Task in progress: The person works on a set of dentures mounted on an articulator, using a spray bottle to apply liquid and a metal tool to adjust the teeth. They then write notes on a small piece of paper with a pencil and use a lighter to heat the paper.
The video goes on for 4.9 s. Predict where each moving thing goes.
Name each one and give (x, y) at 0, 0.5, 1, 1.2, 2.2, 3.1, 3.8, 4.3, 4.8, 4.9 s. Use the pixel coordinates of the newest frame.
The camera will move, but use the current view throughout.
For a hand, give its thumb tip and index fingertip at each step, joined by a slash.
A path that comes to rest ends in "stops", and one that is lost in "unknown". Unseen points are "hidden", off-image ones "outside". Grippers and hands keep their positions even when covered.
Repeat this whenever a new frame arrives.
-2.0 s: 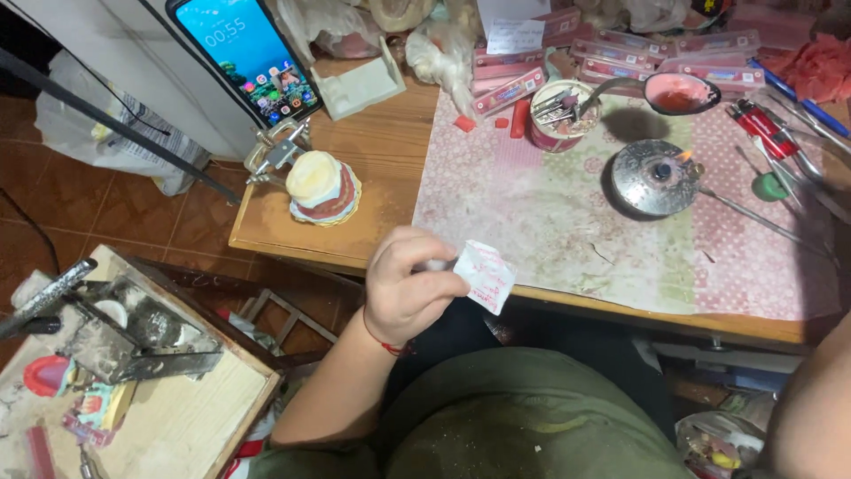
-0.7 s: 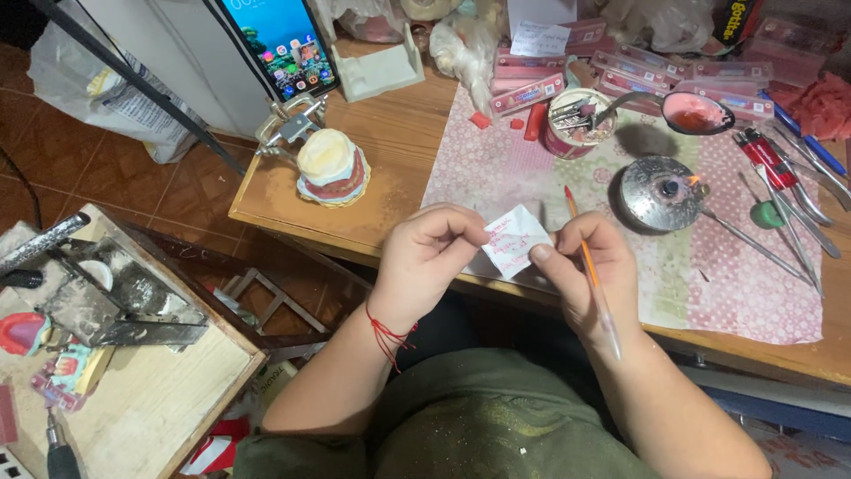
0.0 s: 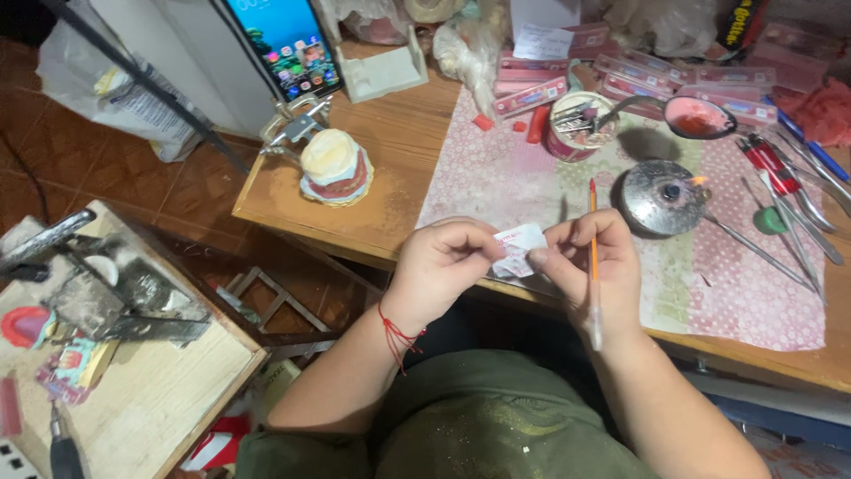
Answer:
small crumpled note with red writing: (519, 250) (506, 238) (487, 228) (491, 229) (480, 225) stops
orange pen with red tip: (593, 263) (593, 276) (635, 254) (653, 245) (576, 240) stops
left hand: (494, 258)/(497, 254) (470, 245)/(475, 241) (464, 266)/(480, 253) (502, 309)/(504, 241) (485, 276)/(494, 240) (479, 250)/(481, 247) stops
right hand: (531, 249)/(579, 243) (538, 262)/(580, 262) (566, 248)/(559, 227) (580, 219)/(564, 205) (495, 231)/(512, 235) (500, 223)/(518, 233) stops

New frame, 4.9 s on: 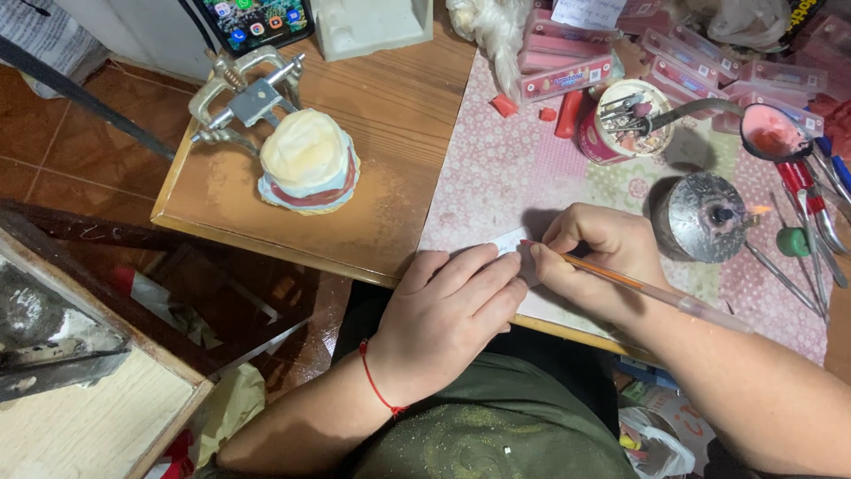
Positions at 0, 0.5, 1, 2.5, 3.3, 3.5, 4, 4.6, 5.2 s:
small crumpled note with red writing: (508, 249) (508, 249) (508, 249) (508, 249) (508, 249) (508, 249) (508, 249) (518, 259) (577, 355)
orange pen with red tip: (636, 285) (654, 284) (636, 288) (646, 294) (650, 294) (653, 295) (657, 298) (712, 286) (721, 436)
left hand: (519, 297)/(521, 286) (517, 307)/(520, 287) (517, 301)/(522, 286) (517, 301)/(519, 289) (517, 300)/(519, 291) (518, 305)/(520, 291) (518, 294)/(520, 291) (514, 312)/(529, 291) (606, 366)/(601, 362)
right hand: (529, 248)/(557, 267) (539, 253)/(569, 272) (532, 261)/(564, 278) (538, 261)/(571, 280) (542, 255)/(573, 275) (545, 258)/(577, 276) (543, 269)/(577, 286) (588, 245)/(618, 261) (670, 418)/(687, 377)

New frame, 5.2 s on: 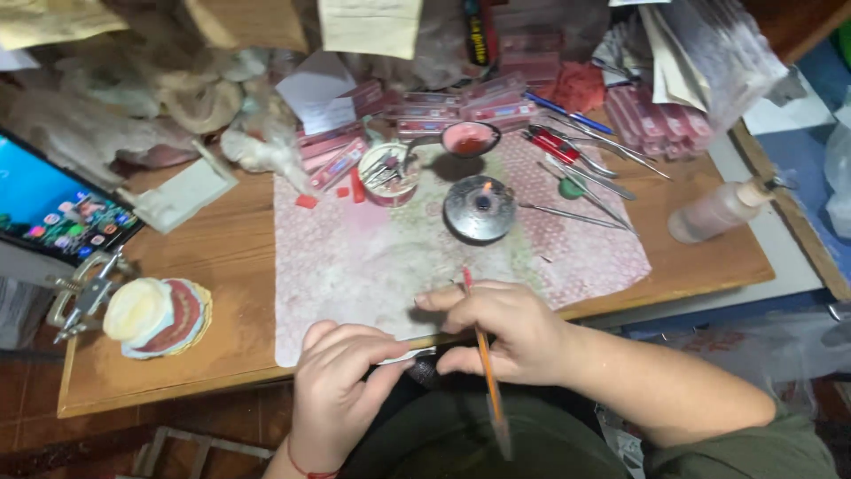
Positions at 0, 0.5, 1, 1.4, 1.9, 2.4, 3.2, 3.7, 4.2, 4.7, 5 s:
small crumpled note with red writing: (406, 355) (491, 338) (489, 300) (375, 294) (324, 265) stops
orange pen with red tip: (488, 365) (600, 346) (598, 323) (622, 344) (629, 273) (633, 280) (478, 299) (402, 263) (400, 289) (399, 287) (403, 283)
smooth white square of paper: (315, 84) (315, 84) (315, 84) (315, 84) (315, 84) (338, 167) (377, 312) (334, 316) (319, 310) stops
left hand: (410, 354)/(404, 353) (478, 319)/(475, 332) (484, 328)/(459, 305) (359, 287)/(364, 267) (310, 174)/(315, 175) (272, 123)/(276, 94) (400, 382)/(389, 350) (376, 341)/(381, 323) (376, 349)/(381, 332) stops
right hand: (445, 369)/(453, 333) (516, 325)/(556, 317) (516, 294)/(548, 295) (537, 295)/(574, 302) (581, 227)/(610, 241) (585, 232)/(616, 250) (407, 298)/(382, 275) (350, 295)/(362, 293) (347, 308)/(356, 313) (346, 302)/(358, 310) (354, 299)/(361, 306)

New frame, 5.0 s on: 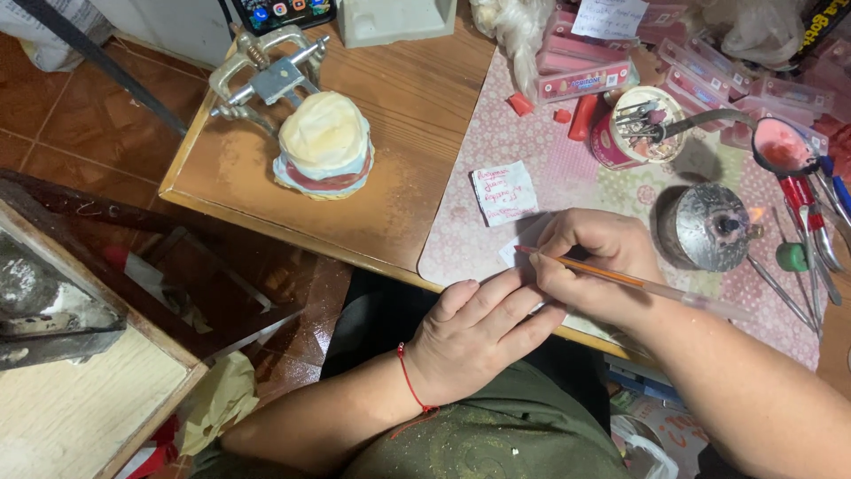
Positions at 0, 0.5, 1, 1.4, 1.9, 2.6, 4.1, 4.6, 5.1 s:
orange pen with red tip: (630, 281) (632, 282) (635, 281) (640, 282) (639, 281) (651, 274) (652, 281) (655, 279) (678, 267)
smooth white square of paper: (529, 259) (529, 259) (529, 259) (529, 259) (529, 259) (529, 259) (529, 259) (529, 259) (549, 268)
right hand: (542, 259)/(554, 274) (535, 254)/(552, 271) (540, 246)/(559, 266) (540, 247)/(561, 265) (544, 243)/(564, 261) (546, 251)/(547, 244) (550, 260)/(546, 266) (555, 259)/(553, 266) (566, 241)/(561, 222)

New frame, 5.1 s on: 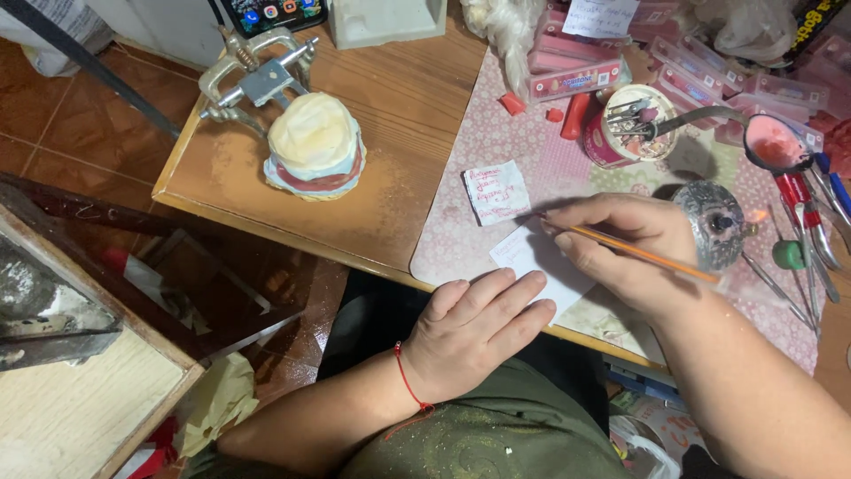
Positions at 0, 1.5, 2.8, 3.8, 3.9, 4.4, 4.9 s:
orange pen with red tip: (672, 265) (623, 280) (631, 276) (637, 274) (637, 275) (647, 273) (651, 269)
smooth white square of paper: (541, 266) (517, 250) stops
right hand: (560, 240)/(555, 220) (529, 264)/(535, 279) (535, 259)/(540, 272) (543, 257)/(544, 264) (544, 256)/(545, 264) (550, 251)/(552, 260) (555, 250)/(556, 257)

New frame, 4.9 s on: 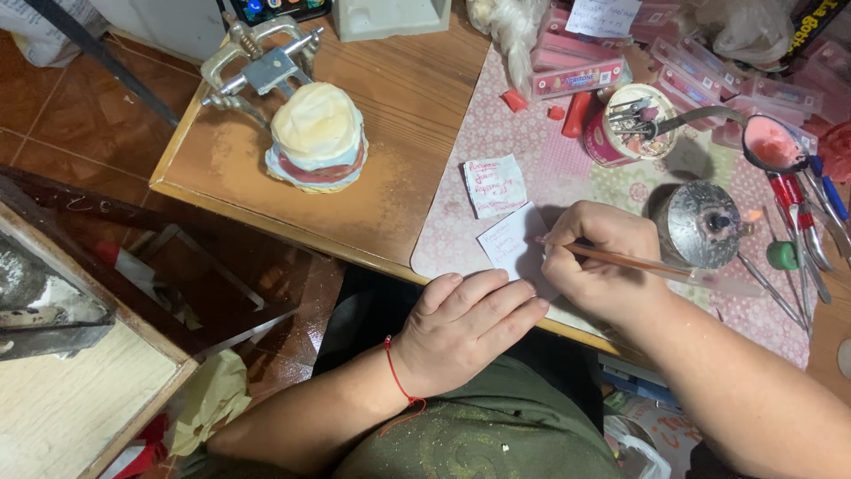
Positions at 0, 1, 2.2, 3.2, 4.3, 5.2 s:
orange pen with red tip: (650, 266) (645, 271) (625, 284) (636, 280) (668, 270) (662, 265)
right hand: (555, 246)/(556, 254) (548, 254)/(549, 261) (529, 269)/(544, 286) (538, 263)/(549, 280) (550, 256)/(556, 268) (560, 251)/(561, 261)

